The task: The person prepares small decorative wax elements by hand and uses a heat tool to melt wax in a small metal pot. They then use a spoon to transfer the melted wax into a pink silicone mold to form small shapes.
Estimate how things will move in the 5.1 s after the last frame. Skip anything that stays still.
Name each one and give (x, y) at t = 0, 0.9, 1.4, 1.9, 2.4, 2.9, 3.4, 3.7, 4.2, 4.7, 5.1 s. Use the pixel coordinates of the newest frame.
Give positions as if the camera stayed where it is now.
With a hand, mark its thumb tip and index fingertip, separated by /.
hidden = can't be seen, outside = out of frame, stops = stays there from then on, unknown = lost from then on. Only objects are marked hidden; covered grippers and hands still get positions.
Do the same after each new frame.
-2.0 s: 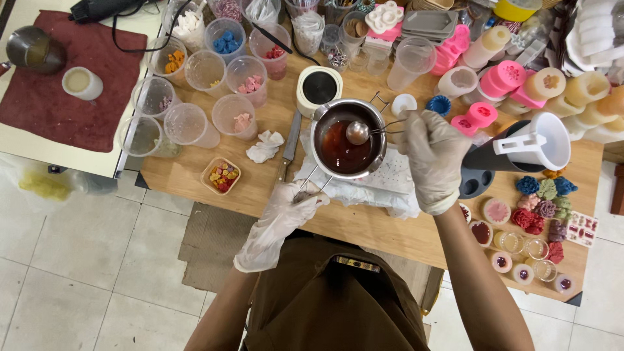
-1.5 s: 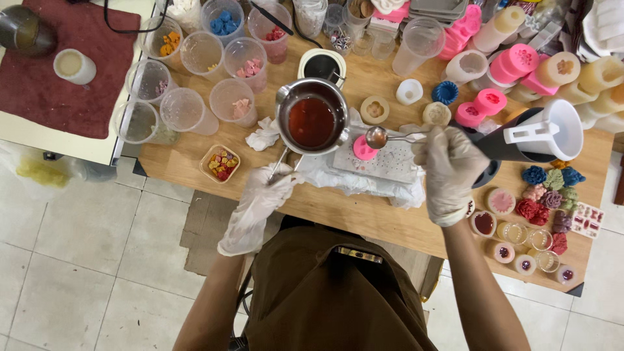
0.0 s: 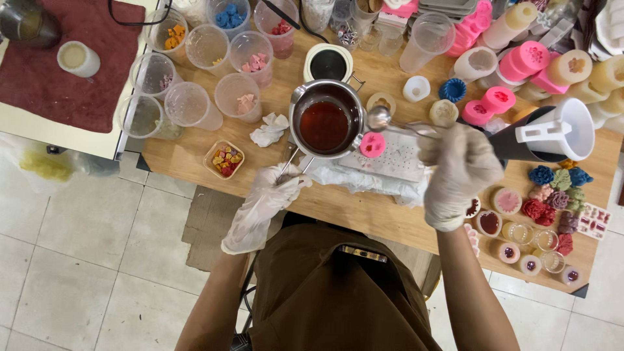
small steel melting pot: (327, 119) (350, 124) (323, 118) (316, 117) (314, 117) (314, 116) (315, 115) stops
small metal spoon: (392, 122) (379, 135) (406, 138) (399, 140) (398, 135) (393, 131) (389, 129) (393, 130) (387, 140) stops
left hand: (305, 180)/(305, 181) (321, 184)/(323, 188) (299, 173)/(302, 173) (296, 174)/(297, 176) (294, 174)/(297, 176) (297, 176)/(295, 176) (293, 175)/(296, 174) (297, 174)/(298, 175) stops
right hand: (459, 129)/(446, 131) (413, 122)/(404, 129) (446, 133)/(432, 138) (425, 142)/(417, 142) (437, 134)/(424, 134) (421, 128)/(412, 134) (412, 138)/(410, 138) (438, 127)/(426, 137) (408, 151)/(407, 144) stops

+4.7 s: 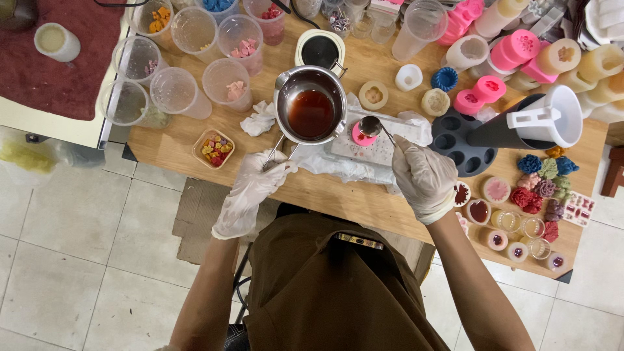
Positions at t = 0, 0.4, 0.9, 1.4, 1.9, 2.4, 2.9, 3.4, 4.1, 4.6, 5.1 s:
small steel melting pot: (311, 104) (311, 104) (329, 108) (343, 112) (322, 107) (323, 106) (325, 98) (322, 59) (321, 39) stops
small metal spoon: (380, 130) (382, 127) (360, 113) (361, 119) (387, 125) (386, 123) (327, 50) stops
left hand: (290, 164)/(291, 163) (292, 164)/(292, 164) (304, 168)/(306, 167) (314, 172)/(315, 170) (300, 165)/(301, 167) (300, 165)/(300, 165) (298, 159)/(301, 158) (306, 113)/(304, 118) (294, 97)/(281, 71) (271, 120)/(261, 99) (282, 116)/(276, 97)
right hand: (402, 146)/(398, 138) (404, 144)/(400, 136) (398, 115)/(392, 114) (379, 121)/(385, 128) (419, 131)/(413, 132) (428, 127)/(418, 131) (382, 100)/(381, 90) (415, 154)/(423, 144) (353, 162)/(378, 127) (351, 159)/(371, 126) (353, 161)/(372, 129)

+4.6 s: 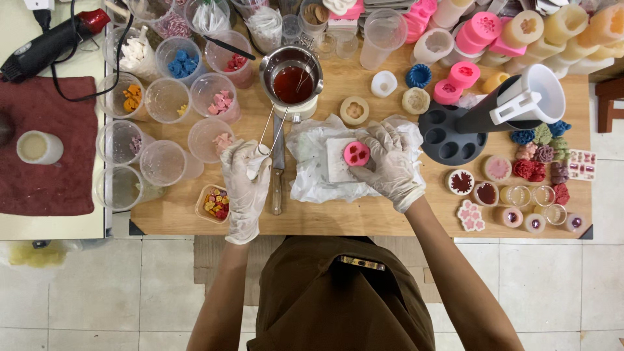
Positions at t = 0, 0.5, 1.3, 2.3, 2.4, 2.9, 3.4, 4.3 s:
round pink three-cavity silicone mold: (356, 154) (362, 156) (445, 182) (602, 155) (601, 150) (557, 142) (560, 134) (578, 133)
left hand: (267, 160)/(253, 144) (277, 154)/(268, 139) (342, 157)/(341, 144) (527, 193)/(536, 160) (544, 189)/(552, 157) (557, 187)/(558, 159) (572, 185)/(572, 159) (493, 100)/(491, 70)
right hand: (353, 173)/(363, 136) (355, 174)/(365, 139) (427, 195)/(443, 168) (565, 168)/(588, 150) (565, 163)/(588, 145) (535, 154)/(557, 137) (539, 148)/(557, 128) (500, 54)/(525, 13)

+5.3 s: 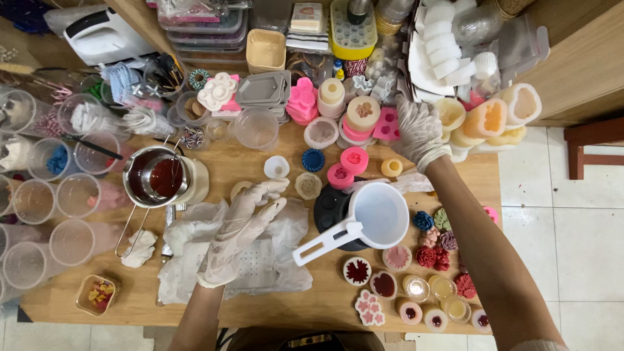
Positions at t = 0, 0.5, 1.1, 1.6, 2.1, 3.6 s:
square pink four-cavity silicone mold: (387, 124) (396, 175) (230, 284) (236, 258) (204, 278) (214, 272)
left hand: (282, 206)/(284, 184) (247, 246)/(247, 217) (208, 297)/(206, 260) (227, 255)/(220, 235) (202, 261)/(199, 244) (231, 209)/(227, 181)
right hand: (387, 146)/(400, 93) (389, 198)/(441, 121) outside/(242, 332) outside/(234, 336) outside/(295, 338) (421, 97)/(422, 71)

